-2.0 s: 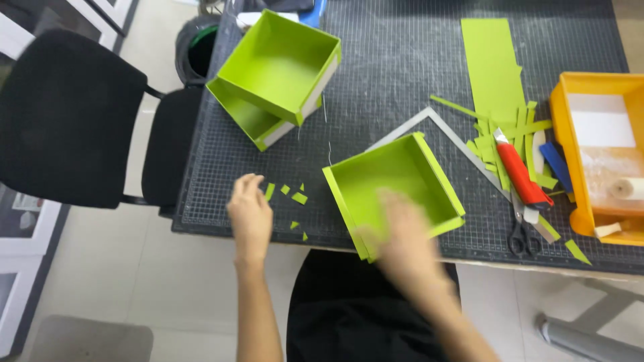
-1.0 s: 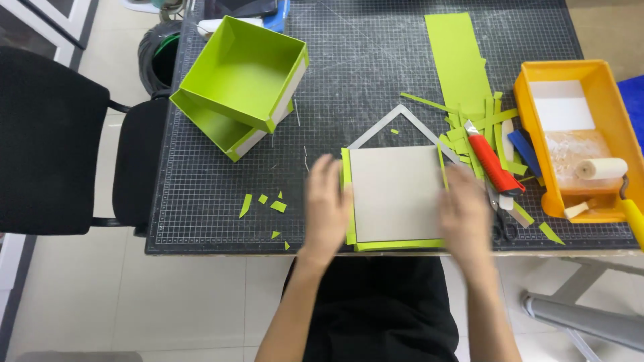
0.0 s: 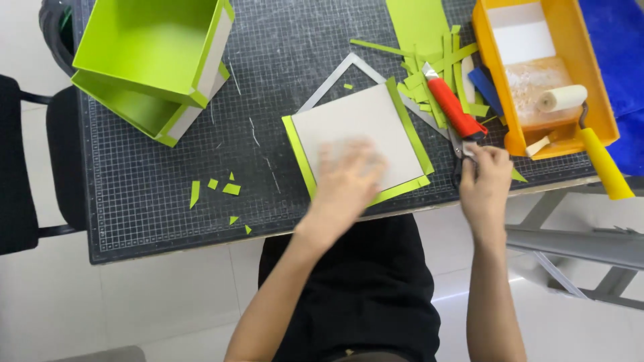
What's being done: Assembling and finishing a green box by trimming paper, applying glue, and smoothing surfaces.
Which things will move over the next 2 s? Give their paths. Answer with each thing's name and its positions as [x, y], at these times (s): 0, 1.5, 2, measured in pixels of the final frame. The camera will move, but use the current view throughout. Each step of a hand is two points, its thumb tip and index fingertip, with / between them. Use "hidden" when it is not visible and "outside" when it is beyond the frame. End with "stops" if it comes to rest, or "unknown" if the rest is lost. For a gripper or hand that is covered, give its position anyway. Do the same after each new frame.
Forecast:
green paper-covered box with grey base: [356, 147] [335, 158] [338, 153]
black-handled scissors: [461, 159] [462, 209] [437, 205]
left hand: [375, 190]/[386, 164] [392, 205]/[390, 202] [383, 196]/[381, 200]
right hand: [468, 163]/[466, 149] [456, 230]/[464, 205] [454, 219]/[441, 201]

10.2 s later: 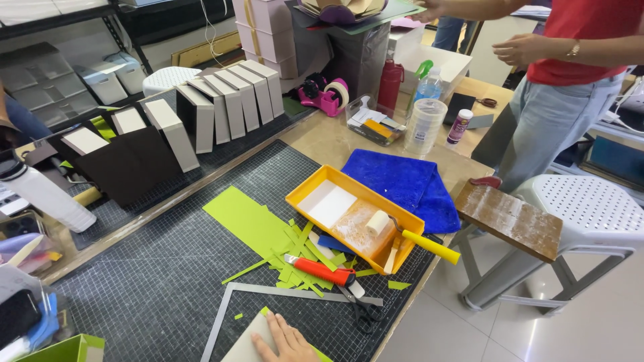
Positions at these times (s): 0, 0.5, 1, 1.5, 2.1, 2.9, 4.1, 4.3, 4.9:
green paper-covered box with grey base: [262, 344] [256, 361] outside outside outside outside outside stops
wooden-handled glue brush: [392, 253] [392, 253] [392, 253] [385, 240] [433, 234] [358, 223] [359, 223] [362, 224] [378, 307]
right hand: [254, 354]/[253, 331] outside/[259, 330] [377, 279]/[365, 253] [375, 237]/[377, 236] [472, 226]/[463, 236] [364, 207]/[361, 210] [354, 222]/[357, 229] [357, 224]/[360, 232] [362, 310]/[371, 308]

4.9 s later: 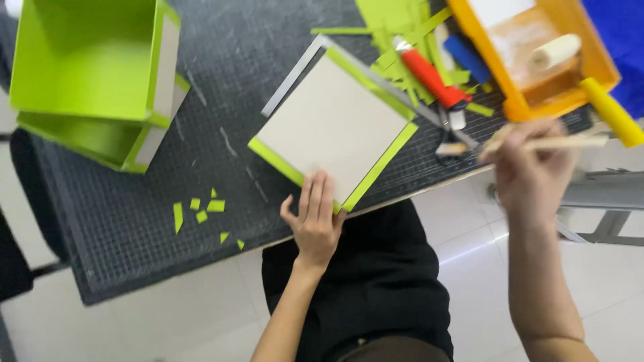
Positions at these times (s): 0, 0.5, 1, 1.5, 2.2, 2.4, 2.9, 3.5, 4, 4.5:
wooden-handled glue brush: [523, 145] [384, 223] [426, 175] [454, 144] [424, 176] [399, 212] [384, 240] [377, 238] [402, 205] [382, 234]
right hand: [500, 137]/[515, 141] [365, 221]/[363, 214] [408, 165]/[405, 167] [438, 131]/[434, 137] [409, 163]/[406, 170] [383, 202]/[379, 207] [367, 232]/[366, 230] [360, 232]/[362, 230] [388, 198]/[383, 201] [368, 228]/[369, 232]

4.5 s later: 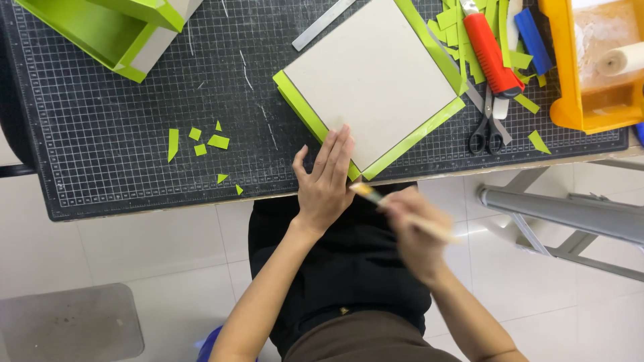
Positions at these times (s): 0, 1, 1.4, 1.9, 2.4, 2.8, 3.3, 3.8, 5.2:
green paper-covered box with grey base: [369, 83] [378, 82] [380, 83] [377, 81] [377, 82] [376, 82] [375, 81] [386, 83] [376, 128]
wooden-handled glue brush: [401, 211] [512, 144] [514, 137] [501, 133] [513, 133] [491, 137] [417, 192] [626, 87] [603, 96]
blue plastic scraper: [533, 41] [533, 41] [533, 41] [533, 41] [533, 41] [533, 41] [533, 41] [533, 41] [443, 85]
left hand: [359, 167]/[353, 139] [375, 179]/[350, 138] [375, 175]/[350, 138] [372, 175]/[349, 138] [372, 175]/[349, 137] [372, 173]/[349, 138] [373, 172]/[350, 137] [346, 157]/[357, 150] [411, 80]/[400, 37]
right hand: [387, 202]/[386, 207] [514, 127]/[491, 139] [515, 118]/[504, 119] [494, 120]/[489, 119] [518, 117]/[504, 119] [487, 120]/[475, 126] [404, 182]/[398, 187] [615, 83]/[625, 68] [436, 101]/[437, 95]

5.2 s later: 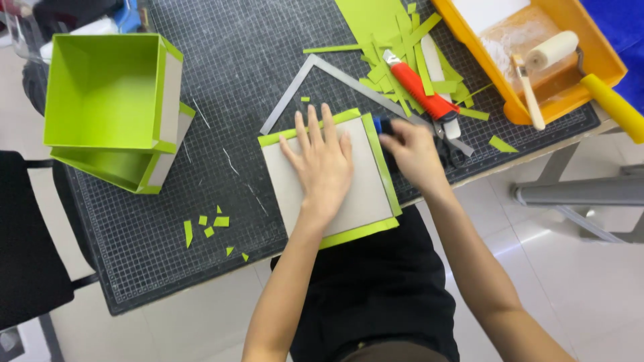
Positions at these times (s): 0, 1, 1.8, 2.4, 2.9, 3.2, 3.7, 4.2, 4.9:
blue plastic scraper: [383, 127] [377, 151] [430, 148] [388, 127] [356, 127] [355, 128] [365, 137] [370, 169] [377, 204]
left hand: [344, 136]/[325, 108] [346, 134]/[324, 109] [373, 130]/[335, 83] [358, 136]/[340, 87] [351, 141]/[337, 85] [353, 144]/[334, 83] [360, 122]/[326, 77] stops
right hand: [380, 141]/[379, 137] [375, 157]/[374, 136] [422, 158]/[435, 129] [390, 136]/[392, 110] [365, 134]/[356, 114] [364, 138]/[354, 118] [376, 147]/[369, 124] [383, 178]/[373, 157] [391, 208]/[382, 195]

